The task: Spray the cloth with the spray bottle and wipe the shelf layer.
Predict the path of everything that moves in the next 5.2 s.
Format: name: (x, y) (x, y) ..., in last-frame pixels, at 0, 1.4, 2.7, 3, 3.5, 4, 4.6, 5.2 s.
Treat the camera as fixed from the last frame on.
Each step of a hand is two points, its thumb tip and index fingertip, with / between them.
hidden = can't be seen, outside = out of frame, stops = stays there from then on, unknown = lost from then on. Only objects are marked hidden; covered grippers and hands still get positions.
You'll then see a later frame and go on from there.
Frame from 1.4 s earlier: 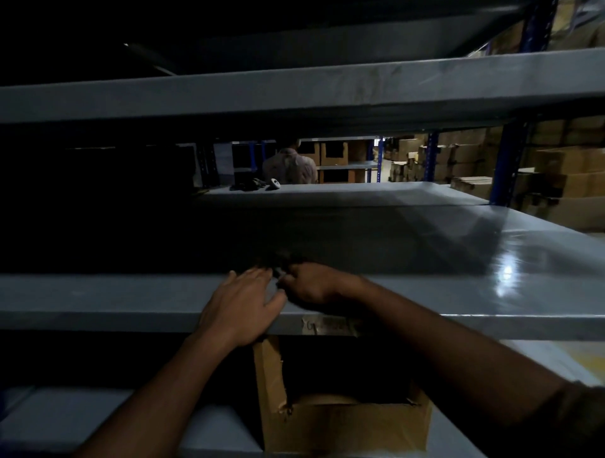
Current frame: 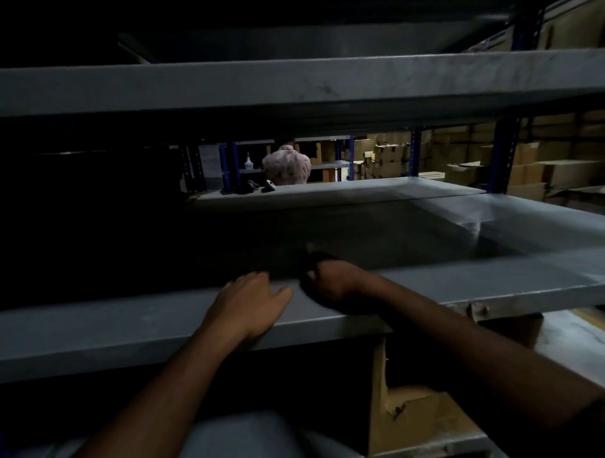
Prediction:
grey cleaning cloth: (312, 263) (274, 265) (323, 273) (343, 274) (287, 290) (232, 276) (291, 281) (221, 274)
left hand: (289, 285)/(269, 276) (263, 300)/(242, 275) (257, 312)/(239, 277) (247, 310)/(237, 274) (235, 310)/(216, 275) (203, 300)/(190, 272) (178, 309)/(168, 283) (205, 280)/(208, 276)
right hand: (304, 276)/(306, 271) (274, 273)/(279, 276) (321, 288)/(315, 270) (326, 278)/(326, 268) (282, 287)/(264, 283) (231, 280)/(241, 279) (277, 281)/(277, 273) (224, 259)/(209, 257)

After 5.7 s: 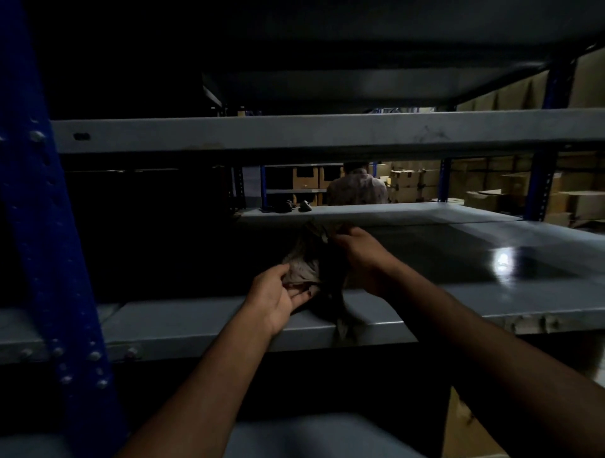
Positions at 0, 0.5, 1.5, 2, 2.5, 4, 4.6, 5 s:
grey cleaning cloth: (317, 266) (320, 247) (369, 292) (271, 296) (367, 288) (325, 289) (284, 298) (179, 308)
left hand: (292, 266)/(304, 264) (302, 230)/(302, 220) (236, 294)/(234, 287) (231, 304)/(228, 287) (232, 303)/(226, 287) (190, 316)/(173, 300) (172, 321)/(153, 307) (164, 328)/(159, 317)
right hand: (331, 238)/(317, 236) (369, 221)/(364, 222) (372, 293)/(360, 291) (240, 305)/(254, 306) (335, 298)/(349, 291) (310, 289)/(318, 291) (278, 302)/(285, 300) (182, 315)/(187, 301)

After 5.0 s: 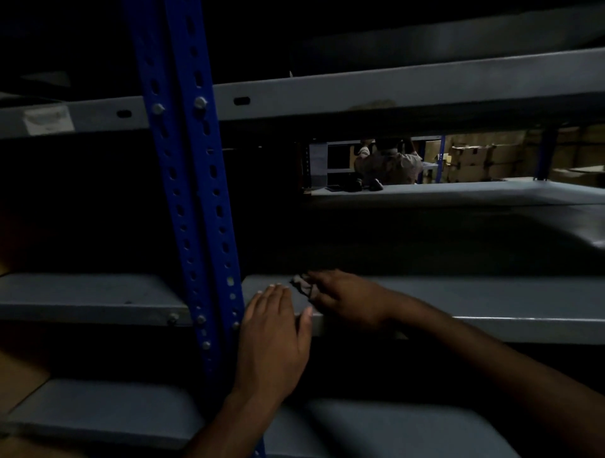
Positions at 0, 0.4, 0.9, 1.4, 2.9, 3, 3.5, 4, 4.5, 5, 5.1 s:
grey cleaning cloth: (304, 285) (290, 290) (270, 298) (254, 288) (310, 304) (352, 297) (477, 291) (251, 293) (212, 158) (214, 155) (187, 108)
left hand: (308, 306)/(287, 293) (299, 317)/(295, 310) (289, 340)/(284, 318) (250, 317)/(253, 296) (301, 289)/(291, 268) (318, 289)/(305, 274) (317, 295)/(306, 288) (215, 284)/(227, 293) (173, 287)/(197, 261) (166, 282)/(201, 270) (162, 286)/(203, 276)

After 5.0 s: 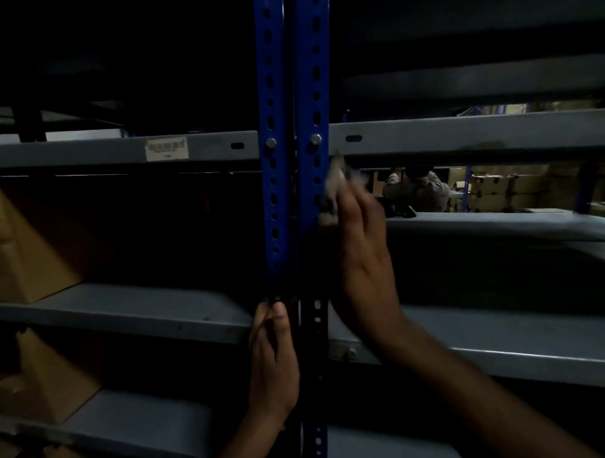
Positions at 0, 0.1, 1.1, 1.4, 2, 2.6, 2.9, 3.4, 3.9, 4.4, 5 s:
grey cleaning cloth: (336, 187) (313, 145) (299, 310) (298, 178) (361, 350) (386, 326) (414, 327) (521, 336) (588, 340) (557, 337) outside
left hand: (272, 302)/(289, 291) (274, 307)/(291, 297) (271, 335)/(283, 328) (270, 329)/(286, 330) (300, 332)/(301, 334) (360, 338)/(349, 336) (395, 339)/(378, 316) (391, 335)/(386, 316) (389, 338)/(382, 319) (392, 346)/(386, 320) (390, 342)/(378, 318)
right hand: (327, 232)/(337, 179) (315, 198)/(313, 147) (330, 345)/(297, 330) (329, 210)/(299, 183) (391, 401)/(355, 361) (368, 366)/(374, 323) (432, 379)/(414, 328) (508, 364)/(507, 334) (604, 394)/(591, 337) (551, 369)/(542, 337) outside

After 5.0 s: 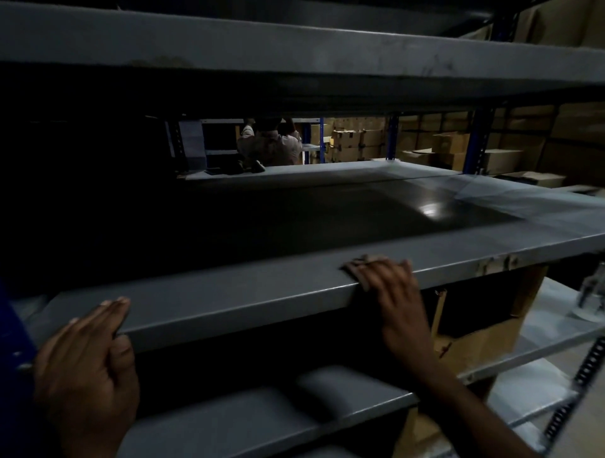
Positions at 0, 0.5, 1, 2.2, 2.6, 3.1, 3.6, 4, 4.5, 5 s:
grey cleaning cloth: (367, 266) (324, 273) (417, 255) (364, 270) (380, 266) (438, 253) (455, 250) (545, 227) (522, 238) outside
left hand: (118, 332)/(124, 301) (307, 300)/(295, 274) (304, 297)/(295, 273) (264, 302)/(260, 282) (339, 300)/(317, 274) (413, 279)/(384, 259) (433, 267)/(406, 255) (472, 256)/(444, 246) (502, 254)/(471, 247) (538, 238)/(497, 229)
right hand: (369, 303)/(358, 263) (324, 309)/(319, 274) (411, 278)/(408, 258) (381, 304)/(362, 264) (377, 303)/(375, 266) (443, 275)/(436, 256) (462, 249)/(459, 250) (554, 223)/(538, 232) (542, 260)/(520, 237) outside/(599, 217)

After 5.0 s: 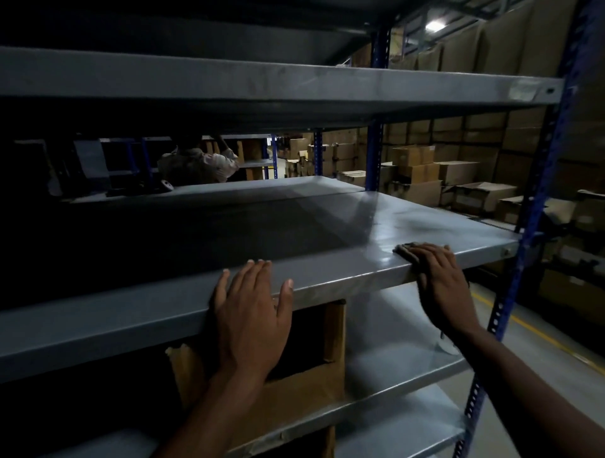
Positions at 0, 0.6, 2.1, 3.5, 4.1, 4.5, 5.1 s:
grey cleaning cloth: (408, 251) (424, 250) (496, 234) (548, 168) (568, 109) (536, 209) (540, 166)
left hand: (285, 280)/(266, 267) (363, 271)/(344, 262) (437, 269)/(416, 255) (506, 246)/(483, 224) (511, 250)/(483, 231) (514, 250)/(485, 231) (508, 253)/(482, 237)
right hand: (419, 272)/(404, 246) (435, 277)/(418, 246) (499, 254)/(491, 232) (536, 209)/(548, 168) (552, 134)/(567, 108) (528, 212)/(545, 196) (532, 202)/(528, 174)

